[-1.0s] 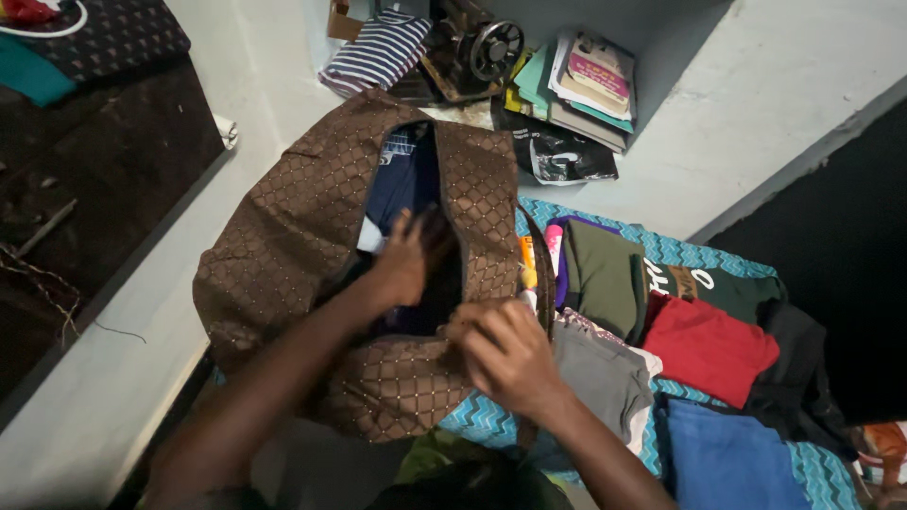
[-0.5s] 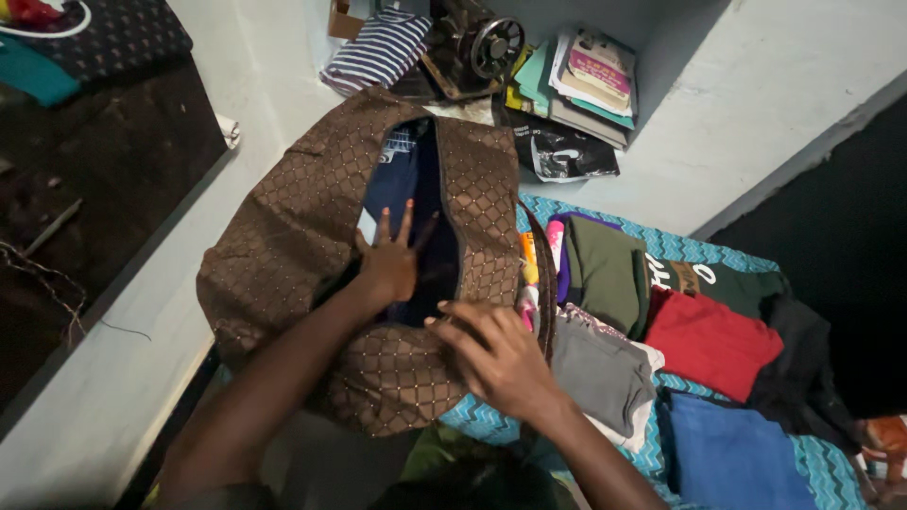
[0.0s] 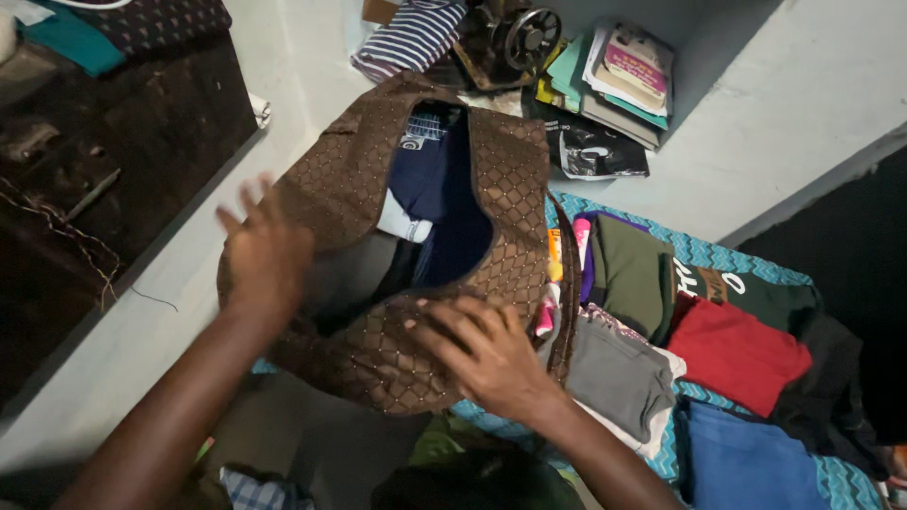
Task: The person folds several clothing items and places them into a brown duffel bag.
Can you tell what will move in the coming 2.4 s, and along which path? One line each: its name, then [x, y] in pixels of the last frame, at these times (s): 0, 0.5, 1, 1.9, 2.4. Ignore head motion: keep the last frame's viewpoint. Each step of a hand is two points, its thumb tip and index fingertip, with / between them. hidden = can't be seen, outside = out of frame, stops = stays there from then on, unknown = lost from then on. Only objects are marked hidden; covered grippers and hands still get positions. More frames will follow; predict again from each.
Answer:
brown patterned duffel bag: [394, 248] [391, 242] [401, 237] [409, 235] [412, 245]
left hand: [274, 263]/[265, 252] [243, 226]/[223, 245] [260, 278]/[262, 223] [317, 269]/[307, 237] [532, 322]/[528, 274]
right hand: [444, 358]/[413, 322] [411, 373]/[399, 342] [366, 353]/[368, 288] [402, 383]/[397, 352] [529, 376]/[532, 344]

